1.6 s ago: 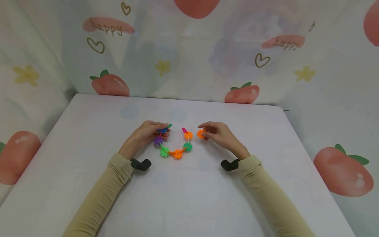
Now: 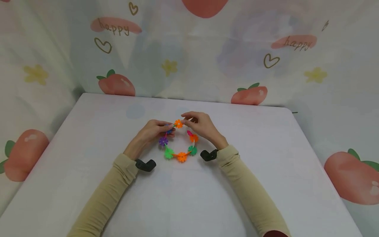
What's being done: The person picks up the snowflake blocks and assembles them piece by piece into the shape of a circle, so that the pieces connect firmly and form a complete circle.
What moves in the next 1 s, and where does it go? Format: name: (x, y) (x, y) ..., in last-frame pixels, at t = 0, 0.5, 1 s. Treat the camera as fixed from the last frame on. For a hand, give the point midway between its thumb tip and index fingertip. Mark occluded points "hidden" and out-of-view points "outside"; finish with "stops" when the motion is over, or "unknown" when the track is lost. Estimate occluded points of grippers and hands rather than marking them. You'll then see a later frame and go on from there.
right hand: (190, 122) (195, 132) unknown

